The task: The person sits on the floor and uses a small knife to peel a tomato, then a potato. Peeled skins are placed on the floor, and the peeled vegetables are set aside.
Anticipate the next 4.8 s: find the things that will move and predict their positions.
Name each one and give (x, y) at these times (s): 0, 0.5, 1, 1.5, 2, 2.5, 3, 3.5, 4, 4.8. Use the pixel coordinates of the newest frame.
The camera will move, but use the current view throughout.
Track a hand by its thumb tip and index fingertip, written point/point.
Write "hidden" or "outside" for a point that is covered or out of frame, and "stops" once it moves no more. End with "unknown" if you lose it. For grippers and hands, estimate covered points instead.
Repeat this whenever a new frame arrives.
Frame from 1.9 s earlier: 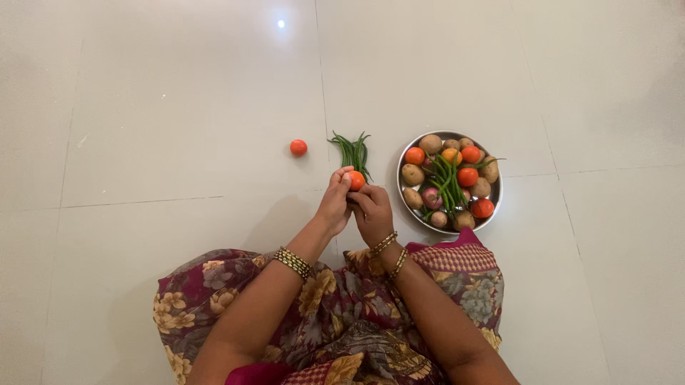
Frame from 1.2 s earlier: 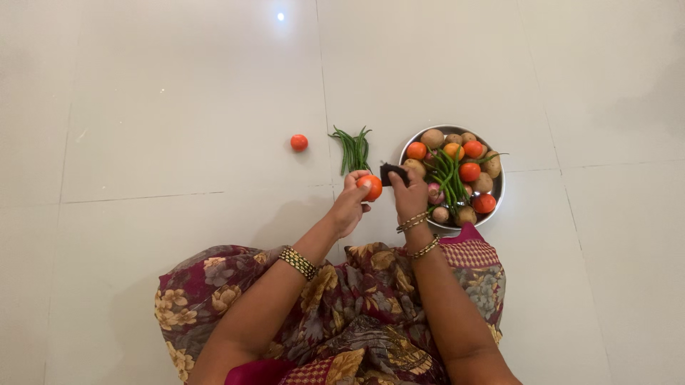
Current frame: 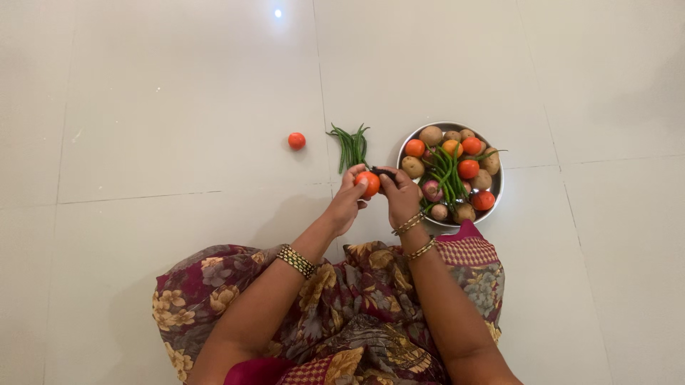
red tomato: (367, 184) (359, 172) (369, 184) (356, 170) (368, 182) (380, 181) (383, 181) (366, 177) (361, 176) (359, 170)
small black cloth: (383, 175) (361, 180) (383, 178) (365, 182) (380, 189) (369, 188) (371, 186) (381, 180) (384, 170) (362, 178)
left hand: (364, 177)/(365, 167) (349, 168)/(362, 162) (365, 178)/(370, 166) (345, 166)/(356, 162) (366, 176)/(366, 161) outside outside (364, 183)/(360, 170) (360, 172)/(362, 162) (350, 169)/(360, 162)
right hand: (381, 175)/(378, 168) (359, 190)/(358, 183) (384, 173)/(375, 173) (361, 191)/(362, 183) (362, 199)/(369, 172) (372, 192)/(380, 167) (373, 191)/(381, 166) (358, 192)/(374, 166) (386, 171)/(384, 162) (364, 187)/(361, 179)

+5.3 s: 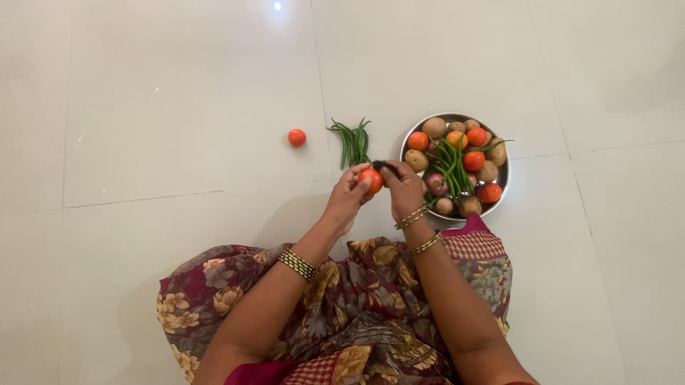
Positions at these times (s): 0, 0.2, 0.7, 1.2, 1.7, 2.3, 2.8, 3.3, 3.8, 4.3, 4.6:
red tomato: (370, 181) (357, 169) (362, 172) (362, 176) (361, 170) (369, 179) (360, 170) (365, 177) (360, 169) (368, 177) (359, 167)
small black cloth: (383, 168) (369, 173) (379, 176) (374, 170) (370, 173) (381, 171) (374, 172) (382, 173) (371, 174) (384, 174) (369, 174)
left hand: (369, 178)/(368, 167) (355, 169)/(357, 160) (353, 166)/(357, 154) (359, 170)/(357, 163) (357, 168)/(362, 162) (367, 176)/(369, 163) (351, 165)/(357, 156) (359, 169)/(360, 163) (351, 166)/(355, 159) (363, 172)/(366, 160) (351, 166)/(354, 156)
right hand: (384, 169)/(381, 162) (368, 182)/(368, 174) (380, 178)/(379, 171) (377, 180)/(375, 171) (372, 182)/(369, 176) (384, 172)/(380, 167) (377, 179)/(378, 173) (382, 174)/(381, 167) (374, 182)/(372, 176) (384, 171)/(383, 166) (369, 183)/(369, 177)

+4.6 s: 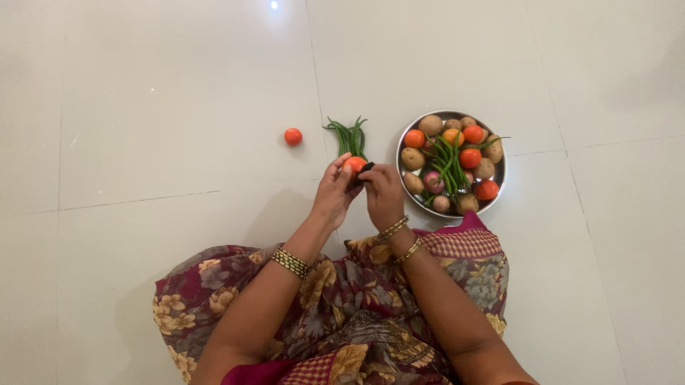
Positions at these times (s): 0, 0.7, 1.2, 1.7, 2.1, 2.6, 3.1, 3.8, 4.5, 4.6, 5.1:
red tomato: (355, 166) (366, 179) (356, 167) (357, 172) (363, 178) (355, 169) (326, 171) (335, 184) (353, 203) (361, 209) (401, 231)
small black cloth: (365, 172) (378, 169) (366, 175) (373, 174) (377, 172) (361, 177) (345, 176) (353, 193) (369, 215) (379, 222) (413, 234)
left hand: (347, 165)/(350, 155) (364, 175)/(367, 162) (349, 167)/(351, 158) (349, 166)/(353, 155) (359, 172)/(354, 165) (348, 168)/(351, 161) (333, 168)/(325, 160) (342, 183)/(335, 172) (361, 206)/(355, 188) (371, 213)/(365, 194) (392, 244)/(393, 217)
right hand: (365, 182)/(364, 176) (381, 166)/(375, 163) (366, 181)/(369, 175) (378, 179)/(377, 172) (380, 173)/(377, 167) (362, 185)/(360, 177) (365, 259)/(359, 254) (363, 255)/(358, 244) (400, 276)/(402, 249) (394, 272)/(407, 235) (396, 242)/(401, 215)

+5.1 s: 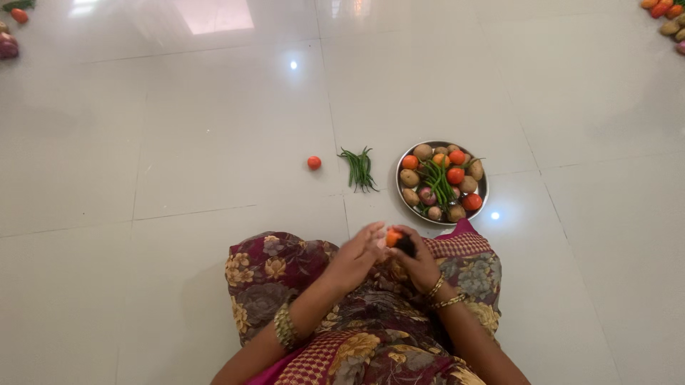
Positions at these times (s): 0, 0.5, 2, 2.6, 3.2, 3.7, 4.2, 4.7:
red tomato: (393, 237) (402, 239) (374, 177) (371, 180) (366, 189) (371, 189) (369, 188) (366, 184)
small black cloth: (406, 245) (413, 246) (385, 181) (379, 185) (390, 188) (391, 186) (379, 185) (370, 192)
left hand: (383, 240)/(385, 223) outside/(429, 340) (372, 284)/(371, 274) (352, 187)/(362, 192) (362, 184)/(364, 179) (367, 185)/(370, 180) (366, 187)/(369, 180) (361, 185)/(365, 178)
right hand: (391, 252)/(394, 229) (399, 249)/(402, 230) (372, 188)/(375, 169) (368, 190)/(371, 170) (386, 190)/(386, 179) (389, 191)/(384, 177) (382, 185)/(377, 176) (370, 195)/(371, 188)

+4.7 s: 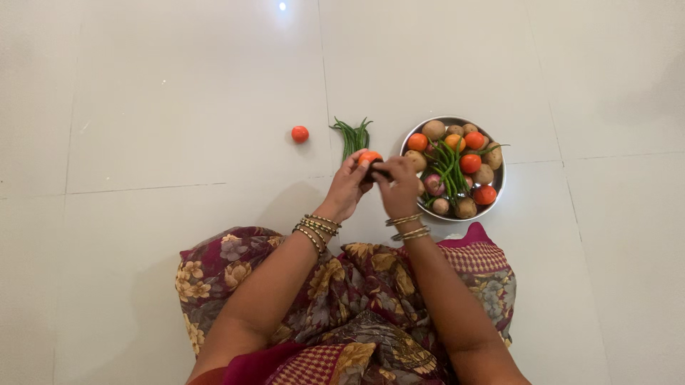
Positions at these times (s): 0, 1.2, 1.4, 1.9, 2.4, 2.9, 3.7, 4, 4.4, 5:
red tomato: (370, 160) (371, 163) (364, 159) (383, 176) (364, 159) (369, 160) (365, 159) (364, 160) (378, 170) (368, 159)
small black cloth: (376, 171) (384, 164) (368, 174) (392, 162) (368, 170) (375, 168) (376, 168) (369, 175) (391, 167) (375, 172)
left hand: (365, 161)/(370, 152) (371, 164)/(370, 152) (359, 158)/(364, 152) (380, 171)/(382, 159) (356, 154)/(358, 148) (365, 158)/(374, 154) (364, 162)/(361, 149) (358, 158)/(358, 145) (375, 168)/(376, 154) (364, 160)/(367, 148)
right hand: (376, 175)/(378, 167) (387, 163)/(387, 158) (369, 177)/(372, 171) (396, 166)/(398, 159) (371, 180)/(368, 172) (375, 173)/(374, 167) (379, 169)/(383, 165) (374, 177)/(378, 172) (393, 163)/(391, 158) (382, 170)/(383, 166)

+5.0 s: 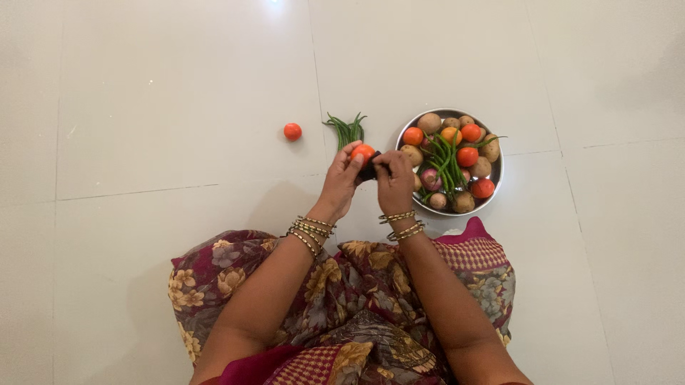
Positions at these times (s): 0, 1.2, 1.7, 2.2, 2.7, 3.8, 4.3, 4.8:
small black cloth: (370, 168) (373, 156) (383, 158) (375, 164) (381, 160) (382, 158) (364, 168) (381, 163)

